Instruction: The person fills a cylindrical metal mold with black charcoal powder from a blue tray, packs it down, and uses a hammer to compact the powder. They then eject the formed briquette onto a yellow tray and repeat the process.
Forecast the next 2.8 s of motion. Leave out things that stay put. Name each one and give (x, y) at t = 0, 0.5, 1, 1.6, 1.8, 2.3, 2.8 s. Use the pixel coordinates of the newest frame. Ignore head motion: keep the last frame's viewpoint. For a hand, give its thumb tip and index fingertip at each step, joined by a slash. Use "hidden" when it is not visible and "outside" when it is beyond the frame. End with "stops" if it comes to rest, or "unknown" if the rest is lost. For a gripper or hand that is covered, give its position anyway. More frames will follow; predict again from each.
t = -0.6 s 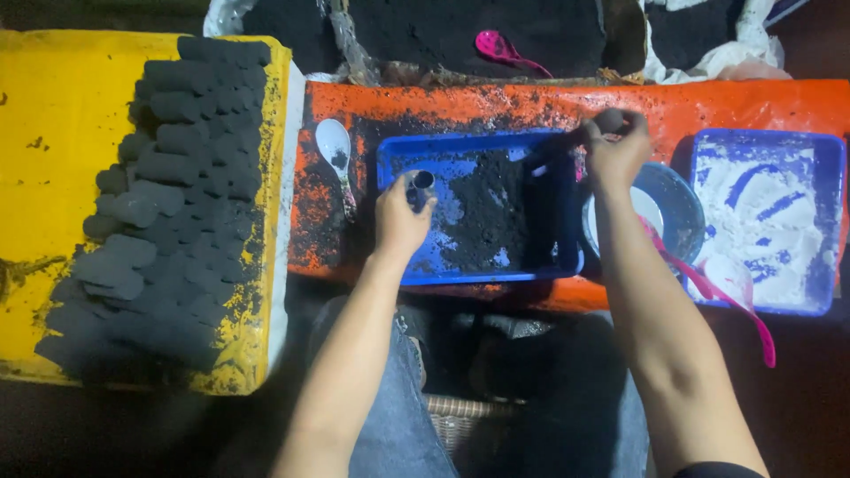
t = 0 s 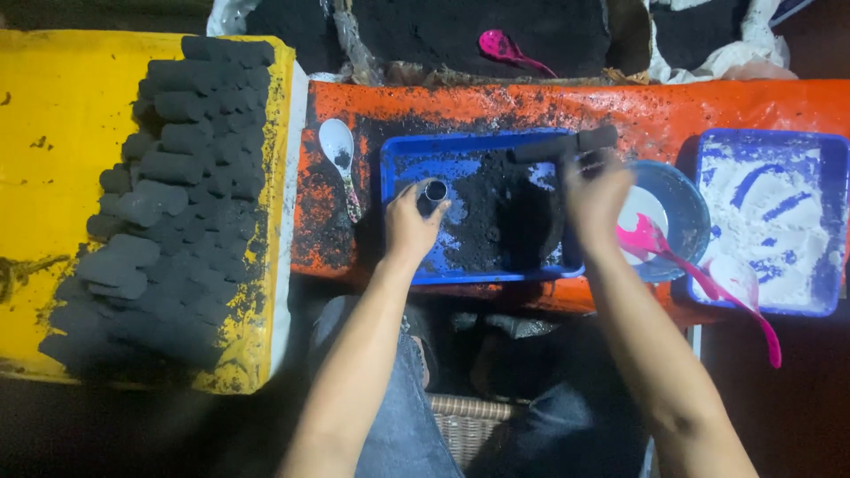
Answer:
cylindrical metal mold: (432, 197) (443, 202) (446, 200) (450, 200) (447, 203) (447, 204) (455, 200)
left hand: (447, 207)/(433, 186) (455, 213)/(441, 191) (458, 210)/(443, 188) (458, 212)/(452, 185) (457, 207)/(455, 186) (465, 204)/(456, 192) (464, 207)/(456, 184)
right hand: (560, 163)/(583, 152) (543, 229)/(544, 230) (545, 224)/(545, 224) (470, 188)/(472, 173) (455, 196)/(457, 180) (462, 196)/(457, 182) (494, 245)/(490, 237)

